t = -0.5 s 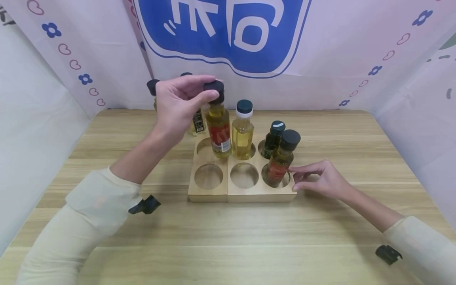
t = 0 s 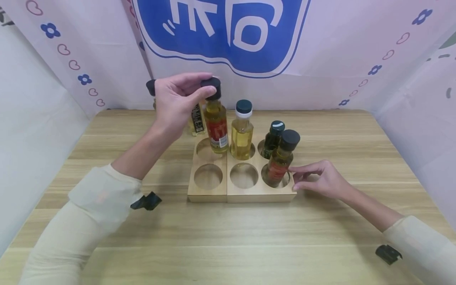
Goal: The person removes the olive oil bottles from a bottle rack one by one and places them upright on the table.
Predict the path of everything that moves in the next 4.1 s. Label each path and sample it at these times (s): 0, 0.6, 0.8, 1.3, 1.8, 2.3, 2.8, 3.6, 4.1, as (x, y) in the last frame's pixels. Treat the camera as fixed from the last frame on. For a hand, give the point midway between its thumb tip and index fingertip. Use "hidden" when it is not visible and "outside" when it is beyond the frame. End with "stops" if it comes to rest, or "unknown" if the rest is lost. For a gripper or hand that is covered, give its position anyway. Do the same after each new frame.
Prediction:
red-labeled olive oil bottle with black cap: (216, 118) (216, 115) (216, 114) (216, 110) (215, 105) (215, 102) (217, 102) (219, 105) (220, 106)
left hand: (208, 82) (207, 78) (207, 77) (207, 73) (206, 68) (206, 66) (209, 69) (213, 75) (215, 75)

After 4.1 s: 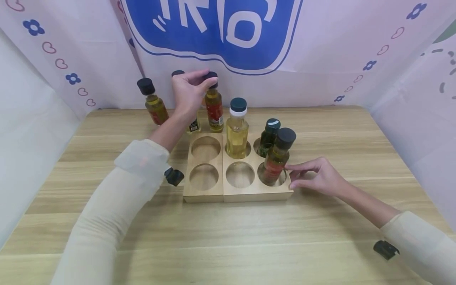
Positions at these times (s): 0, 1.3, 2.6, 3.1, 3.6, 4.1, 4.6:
left hand: (208, 73) (210, 77) (208, 69) (210, 70) (215, 74) (227, 88) (236, 98)

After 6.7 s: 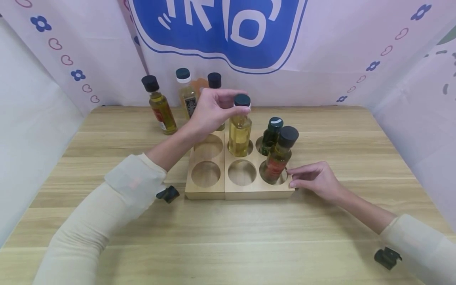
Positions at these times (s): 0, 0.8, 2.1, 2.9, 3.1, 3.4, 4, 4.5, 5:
clear bottle of pale oil with green cap: (240, 127) (240, 123) (242, 116) (241, 108) (240, 106) (240, 103) (239, 97) (241, 93) (242, 94)
left hand: (243, 102) (242, 92) (243, 79) (241, 66) (240, 65) (240, 62) (241, 57) stops

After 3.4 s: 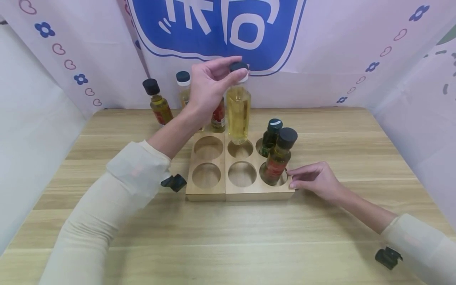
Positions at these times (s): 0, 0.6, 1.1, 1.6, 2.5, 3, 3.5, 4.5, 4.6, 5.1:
clear bottle of pale oil with green cap: (239, 105) (238, 99) (240, 96) (242, 96) (243, 100) (243, 102) stops
left hand: (238, 65) (239, 60) (240, 57) (242, 58) (246, 64) (244, 68) (242, 71) (245, 71) stops

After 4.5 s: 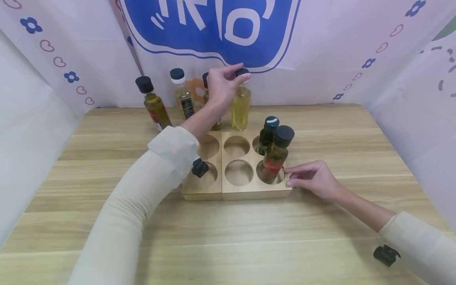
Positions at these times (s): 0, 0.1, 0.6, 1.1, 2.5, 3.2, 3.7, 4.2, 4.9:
left hand: (240, 68) (241, 68) (243, 68) (242, 70) (221, 89) (208, 129) (194, 140) (192, 145) (192, 146)

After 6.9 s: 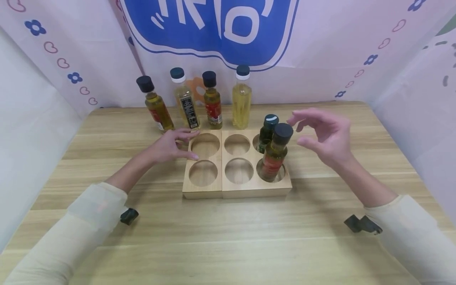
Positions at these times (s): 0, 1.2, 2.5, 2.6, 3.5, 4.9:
red-labeled olive oil bottle with black cap: (274, 153) (273, 153) (287, 146) (289, 142) (306, 134) (308, 125)
right hand: (289, 126) (271, 134) (292, 113) (296, 110) (316, 99) (315, 89)

